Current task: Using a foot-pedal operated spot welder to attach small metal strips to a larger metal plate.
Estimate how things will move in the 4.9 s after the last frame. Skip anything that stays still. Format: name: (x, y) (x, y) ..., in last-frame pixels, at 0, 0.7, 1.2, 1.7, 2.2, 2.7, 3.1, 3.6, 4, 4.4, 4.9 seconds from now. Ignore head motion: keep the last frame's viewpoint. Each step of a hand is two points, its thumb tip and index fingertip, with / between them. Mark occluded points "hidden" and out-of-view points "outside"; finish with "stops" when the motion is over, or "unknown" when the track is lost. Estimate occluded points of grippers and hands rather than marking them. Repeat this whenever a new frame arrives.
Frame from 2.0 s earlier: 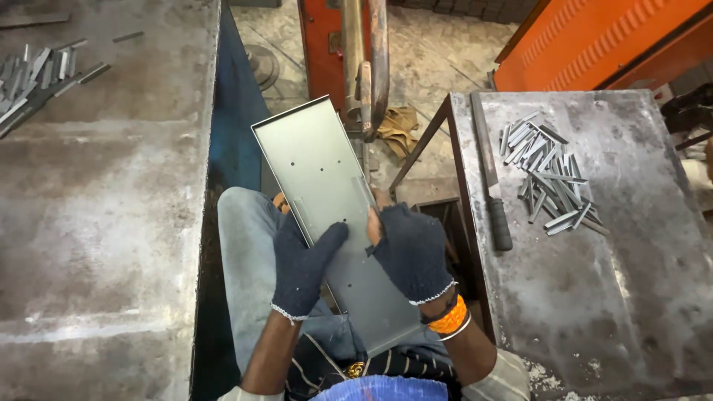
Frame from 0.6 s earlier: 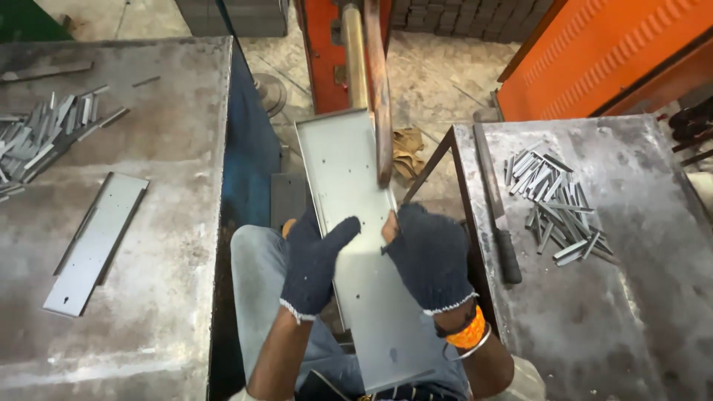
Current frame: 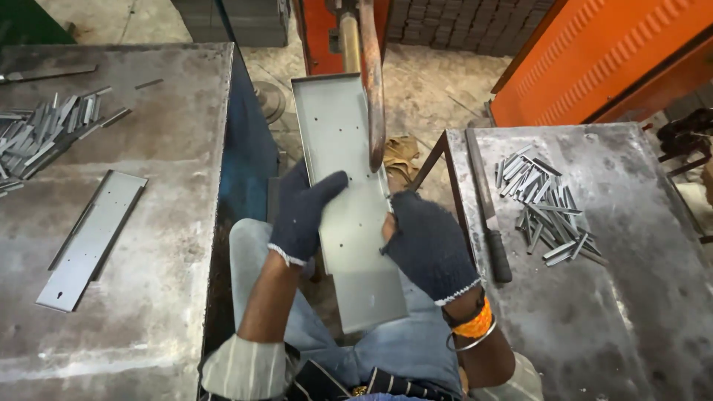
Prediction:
grey metal plate with holes: (349, 203) (324, 190) (310, 236) (194, 296) (159, 394) outside stops
grey metal plate with holes: (92, 239) (92, 239) (92, 239) (92, 239) (92, 239) (92, 239) (92, 239) (104, 259) (190, 310) (174, 275) (272, 272)
small flat metal gauge piece: hidden hidden hidden hidden (216, 370) outside (220, 357) (239, 320) (237, 317) (246, 275) (305, 229)
small metal strip: (383, 184) (377, 192) (373, 199) (278, 240) hidden hidden hidden hidden hidden hidden hidden
left hand: (342, 179)/(343, 160) (333, 176)/(334, 158) (328, 210)/(325, 184) (245, 276)/(239, 254) (176, 374)/(166, 371) outside (156, 290)/(118, 279) (185, 268)/(135, 256) (220, 302)/(161, 286) (207, 264)/(138, 260) (263, 241)/(262, 230)
right hand: (387, 219)/(394, 209) (375, 224)/(388, 221) (378, 250)/(379, 231) (278, 282)/(306, 272) (232, 377)/(240, 366) outside/(214, 396) (229, 356)/(241, 353) (247, 323)/(258, 323) (246, 318)/(256, 321) (260, 281)/(263, 282) (310, 242)/(314, 240)

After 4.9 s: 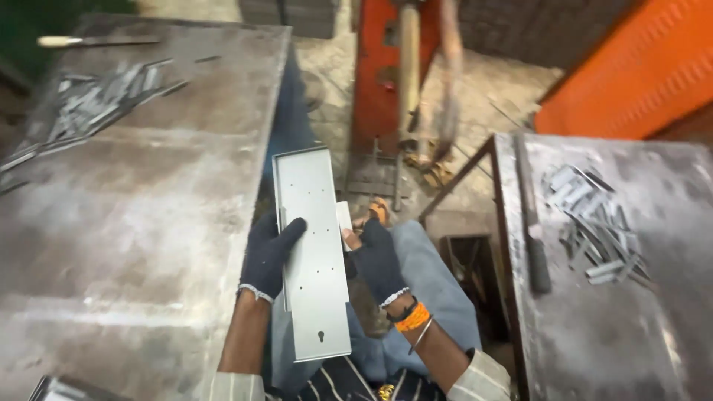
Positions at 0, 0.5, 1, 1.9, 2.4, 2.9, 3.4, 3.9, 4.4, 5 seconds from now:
grey metal plate with holes: (311, 254) (477, 269) (500, 270) (438, 253) (429, 260) (442, 237) (468, 221) (469, 205) (468, 219) (444, 166)
small flat metal gauge piece: (344, 218) (534, 238) (504, 237) (427, 233) hidden hidden hidden hidden hidden hidden
small metal strip: hidden hidden hidden (415, 243) (433, 232) (445, 215) (452, 197) (454, 185) (456, 195) (449, 177)
left hand: (304, 223)/(302, 214) (433, 248)/(432, 234) (438, 244)/(438, 235) (404, 249)/(404, 239) (397, 250)/(392, 238) (414, 245)/(399, 222) (416, 222)/(410, 208) (418, 203)/(414, 181) (418, 213)/(415, 192) (409, 155)/(411, 135)
right hand: (347, 232)/(351, 230) (519, 242)/(528, 240) (580, 245)/(594, 244) (433, 243)/(435, 239) (437, 247)/(453, 227) (444, 240)/(451, 219) (449, 220)/(458, 226) (449, 203)/(463, 212) (449, 211)/(461, 222) (446, 207)/(453, 198)

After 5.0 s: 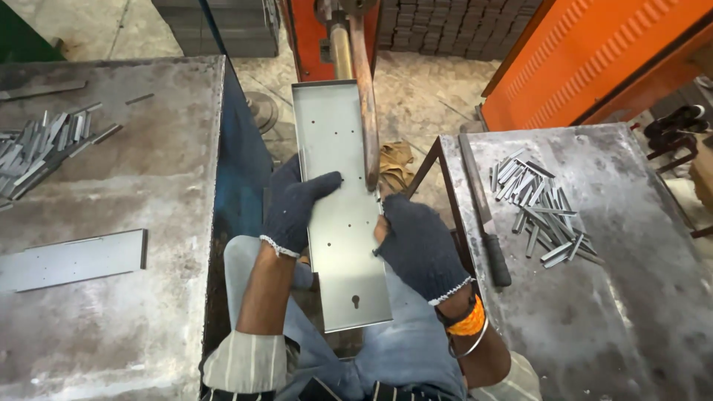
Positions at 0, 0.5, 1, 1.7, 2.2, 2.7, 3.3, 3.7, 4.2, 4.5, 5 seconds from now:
grey metal plate with holes: (342, 205) (338, 202) (326, 234) (166, 372) outside outside outside outside outside outside hidden
grey metal plate with holes: (71, 261) (71, 261) (71, 261) (71, 261) (71, 261) (71, 261) (170, 269) (201, 322) (151, 264) (271, 291) (405, 288)
small flat metal gauge piece: hidden hidden hidden (220, 332) (209, 344) (249, 314) (258, 306) (257, 309) (277, 288) (335, 259) (493, 241)
small metal strip: (378, 195) (378, 189) (368, 213) hidden hidden hidden hidden hidden hidden hidden hidden
left hand: (336, 178)/(336, 158) (335, 186)/(333, 163) (327, 224)/(324, 199) (171, 359)/(163, 353) outside (175, 267)/(133, 260) (207, 274)/(153, 250) (222, 313)/(162, 315) (145, 280)/(136, 270) (251, 275)/(257, 263) (397, 261)/(399, 255)
right hand: (380, 226)/(386, 215) (379, 227)/(387, 226) (372, 255)/(383, 251) (236, 336)/(245, 325) (218, 351)/(238, 343) (254, 324)/(273, 323) (264, 313)/(282, 316) (262, 315)/(281, 317) (281, 294)/(293, 297) (339, 265)/(342, 264) (485, 245)/(497, 254)

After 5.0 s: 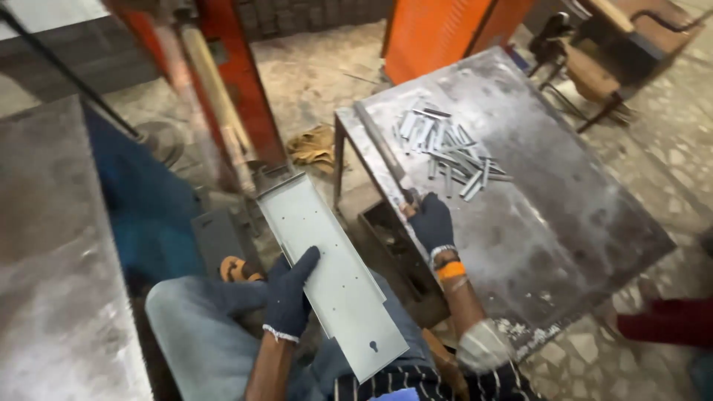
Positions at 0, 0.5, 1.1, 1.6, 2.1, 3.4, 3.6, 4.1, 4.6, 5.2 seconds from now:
grey metal plate with holes: (332, 274) (326, 272) (326, 275) (323, 276) (323, 279) (282, 275) (284, 289) (249, 298) (242, 266) (246, 264)
small flat metal gauge piece: (409, 197) hidden hidden hidden hidden (282, 267) hidden hidden hidden hidden
small metal strip: hidden hidden hidden (448, 206) (451, 203) hidden hidden (272, 246) (266, 213) (267, 208)
left hand: (310, 253)/(314, 245) (301, 256)/(306, 251) (304, 257)/(310, 255) (301, 261)/(304, 253) (302, 266)/(308, 263) (284, 272)/(291, 264) (282, 278)/(288, 267) (264, 290)/(255, 277) (243, 254)/(242, 240) (236, 243)/(236, 225)
right hand: (402, 204)/(416, 208) (420, 170)/(433, 170) (452, 195)/(462, 194) (461, 214)/(469, 216) (459, 207)/(471, 211) (294, 277)/(286, 260) (305, 260)/(306, 236) (288, 275)/(269, 240) (274, 245)/(287, 240) (266, 231)/(279, 230)

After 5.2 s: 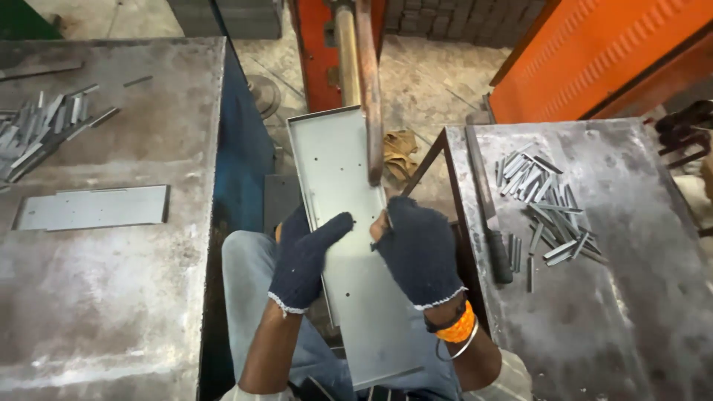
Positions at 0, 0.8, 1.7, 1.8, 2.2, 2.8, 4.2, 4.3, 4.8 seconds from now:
grey metal plate with holes: (354, 245) (332, 181) (333, 213) (309, 230) outside outside stops
grey metal plate with holes: (91, 208) (91, 208) (91, 208) (91, 208) (91, 208) (91, 208) (177, 254) (181, 260) (189, 247)
small flat metal gauge piece: hidden hidden hidden (352, 233) (183, 381) (178, 359) (256, 296) (253, 297) (273, 288)
small metal strip: (382, 198) (369, 166) (370, 186) (344, 197) hidden hidden hidden hidden hidden
left hand: (345, 220)/(346, 203) (327, 152)/(329, 140) (321, 207)/(321, 187) (296, 225)/(296, 205) outside (129, 368)/(93, 373) (214, 255)/(182, 246) (211, 258)/(171, 241) (212, 251)/(165, 245)
right hand: (376, 220)/(389, 223) (372, 201)/(379, 193) (369, 231)/(380, 228) (337, 233)/(356, 236) (198, 383)/(212, 370) (191, 361)/(196, 358) (266, 297)/(269, 297) (265, 298)/(267, 297) (271, 277)/(275, 270)

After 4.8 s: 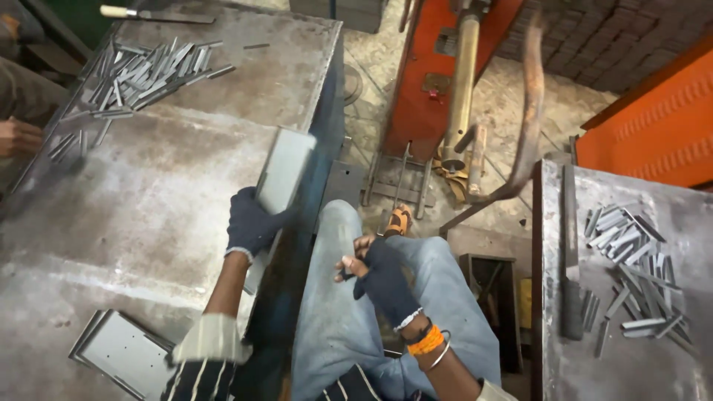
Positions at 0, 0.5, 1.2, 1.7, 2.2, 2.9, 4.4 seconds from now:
grey metal plate with holes: (275, 206) (378, 289) (499, 330) (465, 292) (445, 292) (446, 296) (466, 259)
small flat metal gauge piece: (346, 268) (419, 263) (609, 333) (559, 311) (478, 275) (487, 294) hidden
small metal strip: (602, 338) (602, 338) (608, 328) (498, 280) (468, 284) (488, 279) (507, 231)
left hand: (295, 216)/(257, 197) (381, 255)/(383, 246) (496, 293)/(494, 283) (448, 279)/(448, 277) (432, 280)/(436, 273) (428, 279)/(426, 268) (455, 232)/(452, 211)
right hand: (349, 258)/(352, 252) (423, 274)/(424, 265) (600, 337)/(616, 345) (495, 300)/(508, 297) (481, 286)/(483, 283) (475, 290)/(493, 275) (482, 250)/(498, 255)

